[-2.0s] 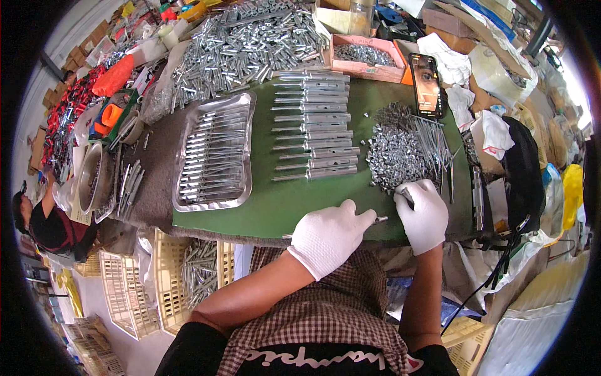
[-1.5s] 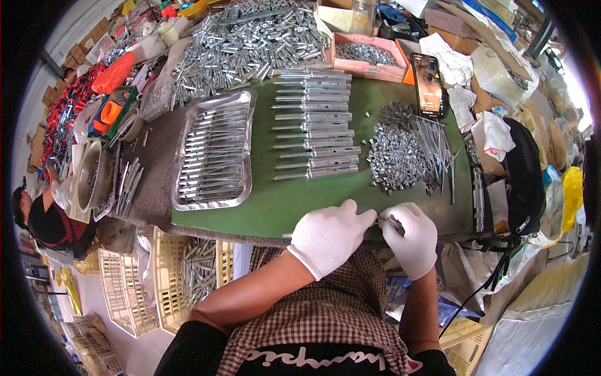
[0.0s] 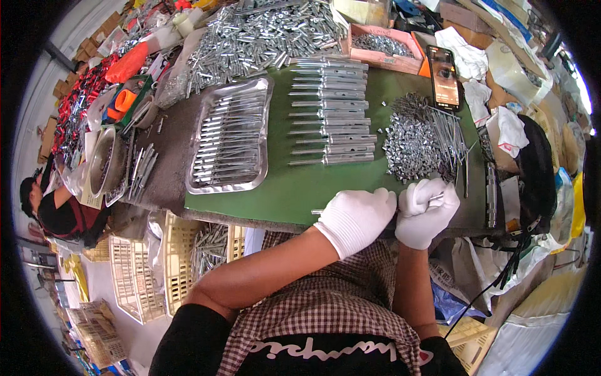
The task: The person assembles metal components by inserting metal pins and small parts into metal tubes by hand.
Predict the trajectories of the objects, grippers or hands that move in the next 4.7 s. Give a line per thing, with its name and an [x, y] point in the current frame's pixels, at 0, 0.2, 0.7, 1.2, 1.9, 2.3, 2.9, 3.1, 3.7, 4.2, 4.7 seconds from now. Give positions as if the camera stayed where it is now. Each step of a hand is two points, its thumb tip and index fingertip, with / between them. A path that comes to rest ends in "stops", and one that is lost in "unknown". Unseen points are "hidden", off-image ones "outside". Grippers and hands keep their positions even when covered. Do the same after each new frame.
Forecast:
silver metal tube with rod: [355, 211] [277, 228] hidden hidden hidden hidden hidden hidden hidden hidden hidden
silver metal tube with rod: [335, 160] [335, 160] [336, 160] [332, 190] [342, 206] [348, 206] [340, 213] [340, 212] [341, 211] [342, 214] [345, 216]
short metal punch tool: [435, 199] [431, 194] [411, 207] [404, 198] [410, 206] [412, 207] [432, 137] [430, 136] [429, 176] [399, 213] [432, 189]
left hand: [380, 211]/[381, 201] [301, 235]/[297, 217] [355, 181]/[354, 160] [350, 202]/[357, 189] [359, 210]/[375, 197] [361, 208]/[373, 197] [358, 213]/[367, 206] [359, 212]/[368, 205] [361, 213]/[370, 204] [364, 217]/[373, 204] [365, 217]/[374, 209]
right hand: [449, 184]/[427, 204] [445, 181]/[428, 193] [421, 180]/[397, 180] [397, 194]/[384, 189] [393, 207]/[390, 204] [398, 207]/[396, 199] [432, 140]/[437, 137] [430, 141]/[433, 138] [412, 174]/[415, 171] [392, 213]/[393, 206] [422, 189]/[425, 182]

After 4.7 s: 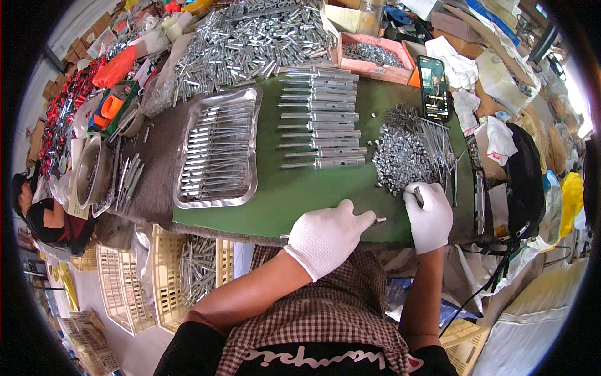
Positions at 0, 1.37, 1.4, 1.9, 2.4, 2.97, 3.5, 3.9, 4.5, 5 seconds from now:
silver metal tube with rod: [326, 163] [326, 163] [326, 163] [326, 163] [326, 163] [324, 178] [337, 208] [332, 218] [328, 225] [332, 226]
short metal punch tool: [419, 196] [408, 202] [411, 201] [410, 219] [403, 219] [396, 220] [400, 206] [400, 217] [417, 179] [427, 154]
left hand: [353, 228]/[362, 220] [352, 227]/[369, 212] [352, 228]/[369, 212] [360, 228]/[361, 220] [209, 267]/[201, 253] [342, 183]/[339, 170] [357, 222]/[359, 204] [353, 226]/[366, 213] [349, 226]/[359, 218] [351, 227]/[361, 219]
right hand: [409, 197]/[412, 190] [407, 202]/[395, 202] [419, 191]/[399, 202] [414, 202]/[398, 225] [418, 190]/[403, 185] [401, 201]/[384, 199] [395, 203]/[380, 199] [384, 215]/[379, 223] [421, 184]/[418, 183] [424, 157]/[428, 155]

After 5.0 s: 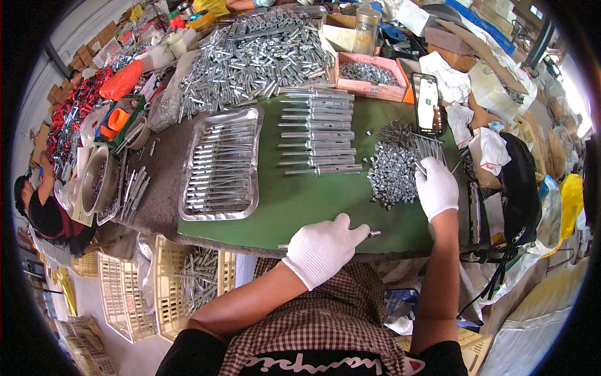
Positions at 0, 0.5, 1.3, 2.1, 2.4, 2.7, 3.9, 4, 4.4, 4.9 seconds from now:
short metal punch tool: [422, 169] [380, 238] [411, 211] [383, 240] [385, 241] [384, 242] [378, 242] [378, 242] [379, 238] [398, 227]
right hand: [419, 172]/[423, 170] [372, 240]/[374, 232] [398, 210]/[404, 203] [376, 240]/[377, 232] [377, 242]/[378, 232] [379, 243]/[378, 235] [375, 243]/[375, 231] [374, 243]/[375, 231] [375, 241]/[373, 231] [392, 226]/[391, 218]

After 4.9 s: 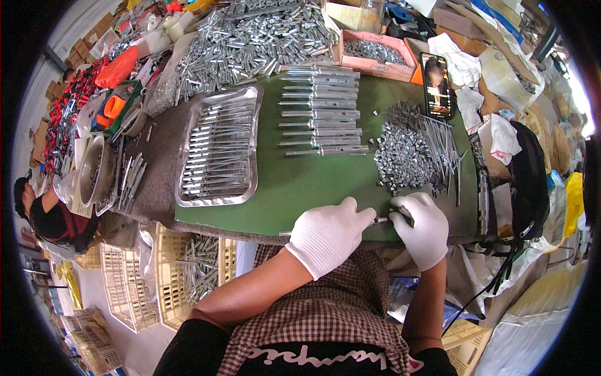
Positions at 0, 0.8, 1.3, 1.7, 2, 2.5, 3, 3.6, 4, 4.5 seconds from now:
silver metal tube with rod: [333, 227] [334, 229] [332, 230] [329, 228] [322, 222] hidden hidden hidden hidden hidden
silver metal tube with rod: [330, 150] [330, 150] [330, 150] [330, 150] [330, 150] [330, 150] [317, 166] [335, 216] [334, 219] [334, 224]
short metal punch tool: [405, 214] [389, 225] [413, 213] [409, 223] [424, 206] [396, 219] [399, 225] [401, 216] [422, 176] [439, 138]
left hand: [354, 228]/[363, 216] [355, 232]/[369, 216] [354, 232]/[368, 216] [358, 228]/[366, 214] [352, 226]/[352, 214] [308, 218]/[314, 196] [338, 175]/[337, 162] [355, 224]/[366, 213] [352, 222]/[364, 215] [353, 224]/[361, 216]
right hand: [399, 212]/[398, 205] [381, 229]/[387, 223] [429, 196]/[404, 213] [421, 201]/[398, 227] [440, 193]/[417, 216] [411, 197]/[391, 192] [403, 202]/[385, 194] [387, 214]/[379, 223] [415, 199]/[409, 204] [430, 142]/[436, 142]

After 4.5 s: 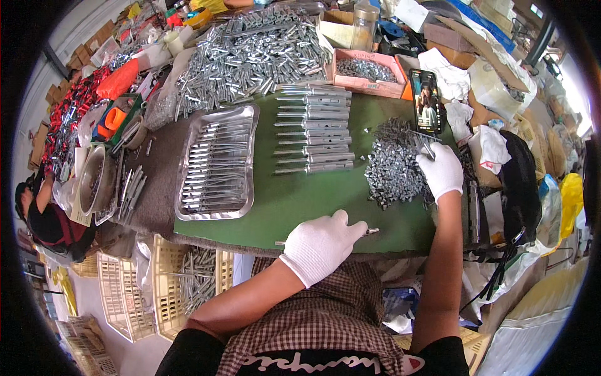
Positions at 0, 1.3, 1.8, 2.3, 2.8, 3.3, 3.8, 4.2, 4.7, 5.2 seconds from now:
short metal punch tool: [429, 151] [391, 222] [414, 183] [389, 217] [389, 234] [422, 202] [412, 217] [389, 241] [405, 224] [410, 226]
left hand: [346, 237]/[354, 229] [356, 236]/[366, 229] [358, 236]/[364, 232] [356, 234]/[364, 230] [355, 238]/[362, 231] [356, 241]/[362, 234] [357, 240]/[362, 231] [357, 244]/[364, 231] stops
right hand: [421, 156]/[427, 155] [380, 224]/[384, 217] [406, 183]/[411, 177] [379, 218]/[380, 214] [382, 235]/[385, 230] [412, 200]/[417, 196] [400, 218]/[405, 214] [381, 240]/[384, 236] [383, 234]/[389, 219] [427, 209]/[405, 230]

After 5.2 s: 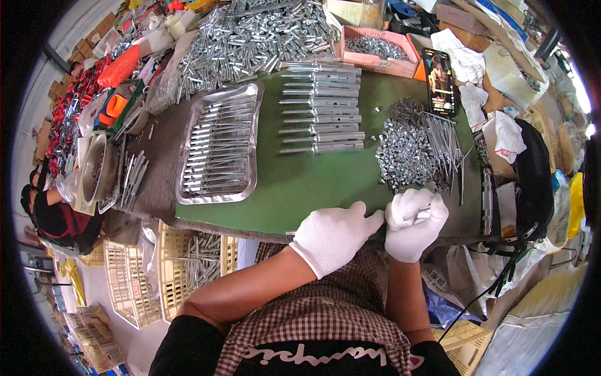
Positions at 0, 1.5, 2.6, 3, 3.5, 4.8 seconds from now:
silver metal tube with rod: [324, 148] [324, 164] [336, 212] [338, 214] [338, 217] [333, 226]
short metal punch tool: [422, 212] [402, 215] [401, 216] [410, 211] [410, 213] [390, 221]
left hand: [361, 229]/[374, 217] [345, 168]/[336, 160] [355, 225]/[370, 204] [360, 220]/[376, 209] [359, 222]/[373, 211] [355, 227]/[365, 212]
right hand: [439, 195]/[416, 217] [410, 196]/[392, 192] [387, 213]/[379, 216] [396, 209]/[391, 216] [397, 207]/[393, 222] [378, 225]/[384, 219]

